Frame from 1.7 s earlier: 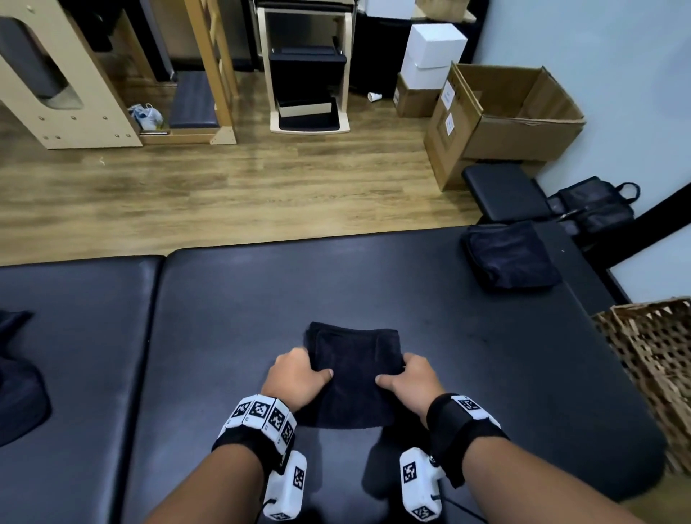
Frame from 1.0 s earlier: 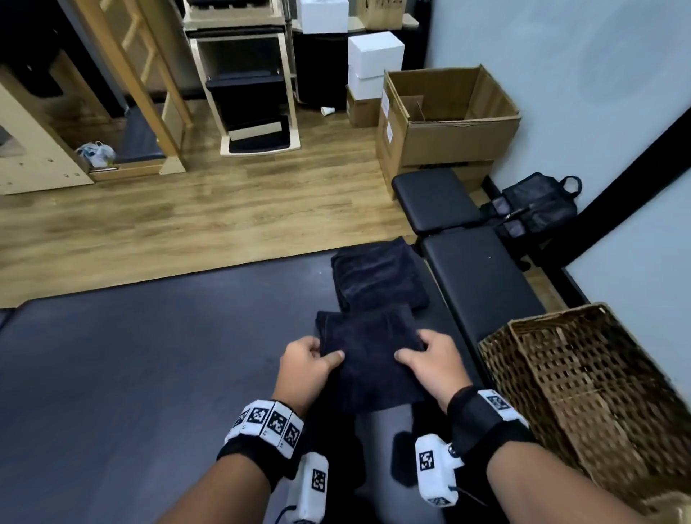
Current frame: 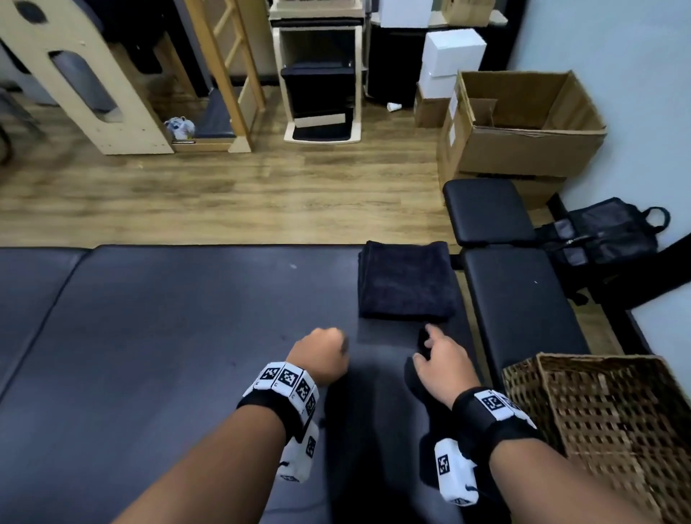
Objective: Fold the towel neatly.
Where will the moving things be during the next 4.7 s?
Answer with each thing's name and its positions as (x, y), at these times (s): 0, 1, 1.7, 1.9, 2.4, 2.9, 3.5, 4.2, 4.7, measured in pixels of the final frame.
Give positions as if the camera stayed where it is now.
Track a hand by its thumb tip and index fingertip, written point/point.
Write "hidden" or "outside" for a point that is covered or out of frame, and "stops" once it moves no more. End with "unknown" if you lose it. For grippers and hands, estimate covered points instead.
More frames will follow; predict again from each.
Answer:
left hand: (344, 349)/(345, 347) outside outside outside outside outside outside outside outside
right hand: (419, 352)/(432, 325) outside outside outside outside outside outside outside outside

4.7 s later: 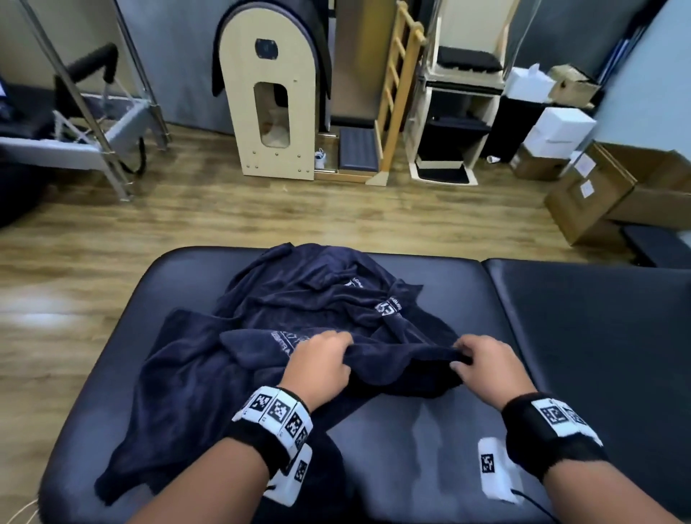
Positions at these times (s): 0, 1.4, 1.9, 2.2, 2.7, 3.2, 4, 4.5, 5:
dark navy towel: (270, 378) (588, 401) (622, 384) (648, 376) (675, 377) (621, 331) outside outside outside
left hand: (339, 365)/(351, 348) (612, 364)/(609, 369) (617, 359)/(608, 355) (638, 346)/(630, 345) (659, 328)/(667, 334) (596, 236)/(595, 239) outside (682, 405)/outside outside
right hand: (451, 371)/(452, 355) (632, 384)/(633, 360) outside outside outside outside outside outside outside

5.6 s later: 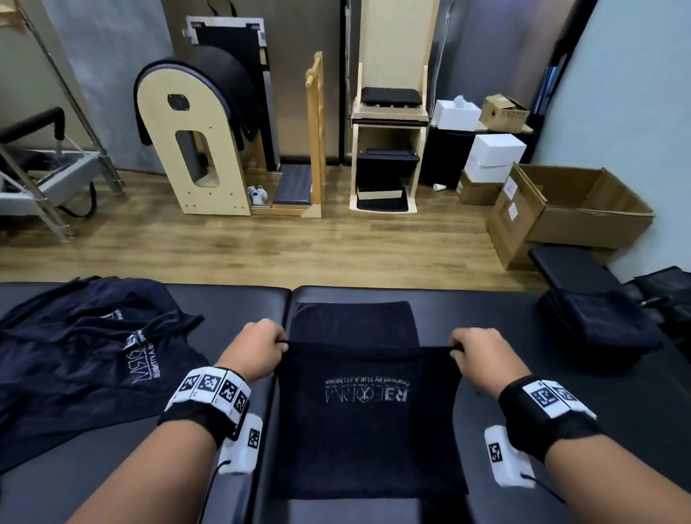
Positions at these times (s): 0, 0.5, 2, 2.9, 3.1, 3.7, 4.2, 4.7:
dark navy towel: (367, 405) (358, 373) (362, 228) (383, 410) (382, 425) (374, 424) (381, 416) (380, 414)
left hand: (280, 343)/(276, 355) (293, 296)/(293, 301) (288, 210)/(287, 208) (291, 499)/(285, 495) (281, 513)/(283, 509) (299, 377)/(304, 378) (309, 361)/(318, 333) (308, 359)/(317, 334)
right hand: (456, 354)/(460, 357) (424, 300)/(424, 302) (454, 213)/(447, 213) (488, 494)/(492, 500) (481, 515)/(490, 518) (455, 381)/(461, 388) (449, 346)/(445, 342) (445, 334)/(439, 341)

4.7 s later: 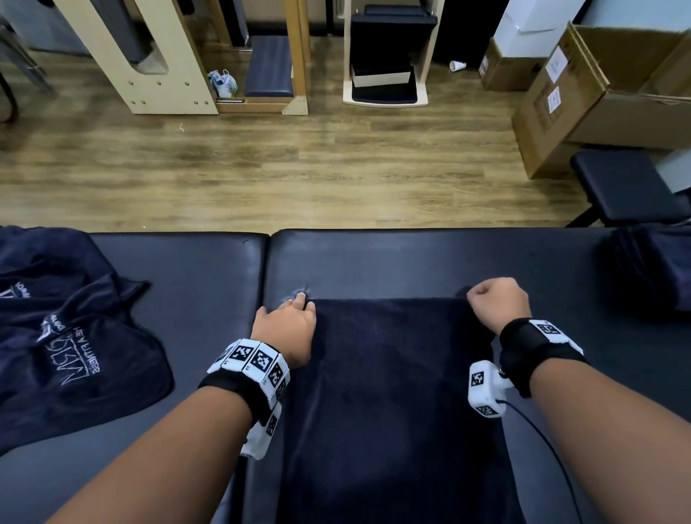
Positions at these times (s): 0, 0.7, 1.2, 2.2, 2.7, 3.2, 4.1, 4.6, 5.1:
dark navy towel: (394, 411) (391, 427) (397, 428) (389, 362) (384, 352) (387, 370) (410, 415) (411, 393) (400, 357)
left hand: (296, 343)/(307, 303) (322, 460)/(318, 447) outside (297, 345)/(309, 343) (310, 323)/(317, 315) (317, 385)/(305, 359) outside (380, 523)/(373, 503) (383, 333)/(376, 323)
right hand: (480, 297)/(472, 306) (478, 444)/(486, 439) outside (495, 352)/(491, 349) (460, 328)/(459, 325) (428, 382)/(428, 367) outside (480, 522)/(465, 498) (461, 342)/(461, 326)

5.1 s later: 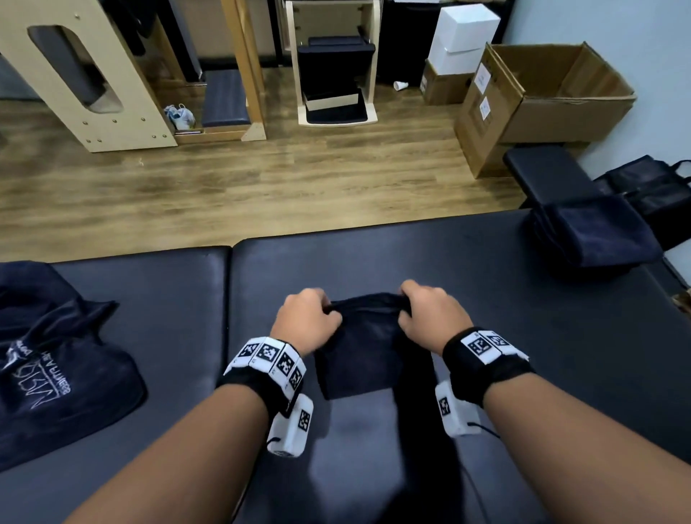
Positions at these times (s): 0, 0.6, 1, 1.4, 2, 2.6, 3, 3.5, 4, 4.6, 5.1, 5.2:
dark navy towel: (364, 344) (371, 345) (398, 349) (497, 321) (583, 227) (573, 237) stops
left hand: (336, 314)/(330, 308) (347, 352)/(326, 349) (386, 351)/(369, 351) (513, 325)/(495, 328) (614, 223)/(583, 212) (609, 249)/(562, 217) (584, 328)/(551, 318) outside outside outside outside outside
right hand: (404, 313)/(404, 300) (393, 341)/(412, 343) (440, 343)/(447, 346) (558, 311)/(559, 312) (652, 219)/(656, 215) (648, 236)/(621, 206) (618, 306)/(591, 281) (600, 489)/(568, 470) outside outside outside outside

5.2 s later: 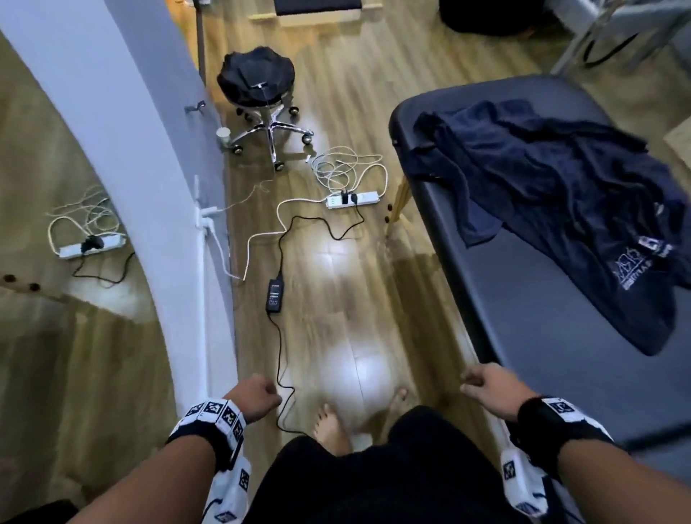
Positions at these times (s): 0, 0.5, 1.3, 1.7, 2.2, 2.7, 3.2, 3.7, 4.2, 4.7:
dark navy towel: (529, 167) (529, 167) (515, 157) (526, 152) (537, 154) (590, 259) (682, 428) outside outside outside
left hand: (277, 399)/(271, 407) (331, 256)/(326, 257) (458, 135)/(465, 136) (474, 132)/(471, 134) (510, 154)/(508, 156) (601, 221)/(607, 220) outside outside outside outside
right hand: (463, 391)/(464, 385) (468, 256)/(469, 255) (538, 179)/(533, 179) (502, 170)/(508, 171) (550, 185)/(556, 175) (637, 330)/(640, 314) outside outside outside outside

